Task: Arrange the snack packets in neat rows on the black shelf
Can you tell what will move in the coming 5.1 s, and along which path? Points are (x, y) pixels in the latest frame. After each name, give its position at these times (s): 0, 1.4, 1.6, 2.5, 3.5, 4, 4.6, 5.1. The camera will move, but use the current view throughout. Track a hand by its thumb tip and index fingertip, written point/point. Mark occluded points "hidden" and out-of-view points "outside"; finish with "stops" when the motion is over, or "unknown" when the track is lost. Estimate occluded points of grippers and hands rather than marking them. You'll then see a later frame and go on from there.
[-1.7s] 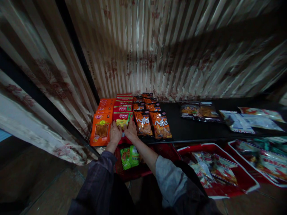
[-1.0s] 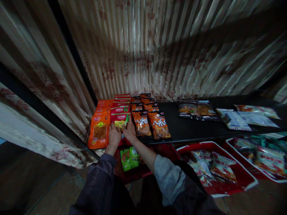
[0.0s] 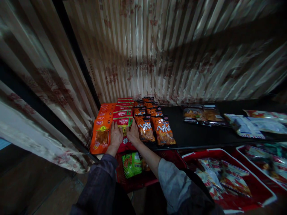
left hand: (120, 127)/(117, 122) (119, 122)/(117, 117) (118, 121)/(117, 117) (119, 122)/(117, 117) (119, 121)/(118, 116) (119, 119)/(117, 115) (120, 117)/(118, 113) (120, 116)/(118, 112)
right hand: (128, 127)/(133, 119) (127, 117)/(132, 112) (127, 115)/(133, 111) (127, 113)/(132, 110) (128, 109)/(131, 108) (129, 109)/(130, 108) (129, 108)/(130, 109) (129, 108)/(131, 105)

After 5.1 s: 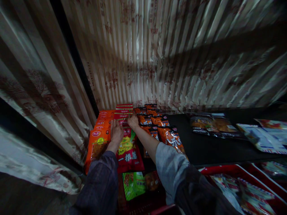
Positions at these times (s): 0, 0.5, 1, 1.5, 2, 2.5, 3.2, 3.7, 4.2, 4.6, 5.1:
red snack packet with yellow sticks picture: (128, 149) (124, 146) (124, 145) (124, 146) (124, 146) (123, 146) (125, 148) stops
left hand: (120, 126)/(118, 121) (118, 138)/(113, 131) (120, 145)/(115, 139) (121, 149)/(115, 142) (121, 148)/(115, 141) (122, 151)/(115, 143) (124, 157)/(118, 147) (135, 170)/(130, 155) (131, 167)/(128, 153) (131, 165)/(126, 153) (157, 155)/(147, 142)
right hand: (130, 116)/(132, 113) (129, 133)/(132, 125) (130, 148)/(132, 139) (130, 148)/(132, 139) (130, 149)/(133, 140) (130, 147)/(133, 139) (153, 164)/(151, 149) (144, 172)/(140, 158) (132, 159)/(130, 148) (141, 161)/(139, 147) (183, 148)/(187, 139)

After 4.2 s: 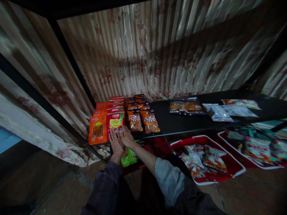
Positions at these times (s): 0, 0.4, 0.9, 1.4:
left hand: (121, 137)/(119, 129) (121, 136)/(117, 129) (137, 127)/(131, 120) (133, 119)/(128, 114)
right hand: (120, 131)/(120, 126) (125, 130)/(125, 124) (154, 121)/(160, 116) (135, 124)/(139, 118)

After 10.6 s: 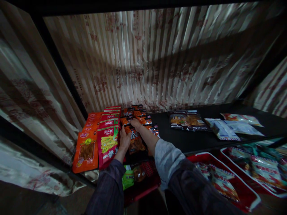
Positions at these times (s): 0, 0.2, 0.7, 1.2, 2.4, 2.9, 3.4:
left hand: (130, 132)/(124, 125) (129, 132)/(123, 125) (127, 134)/(121, 126) (128, 135)/(121, 127) (126, 117)/(126, 115) (127, 119)/(127, 118) (127, 120)/(128, 122)
right hand: (129, 122)/(129, 121) (129, 123)/(129, 122) (128, 122)/(132, 116) (131, 119)/(132, 116) unknown

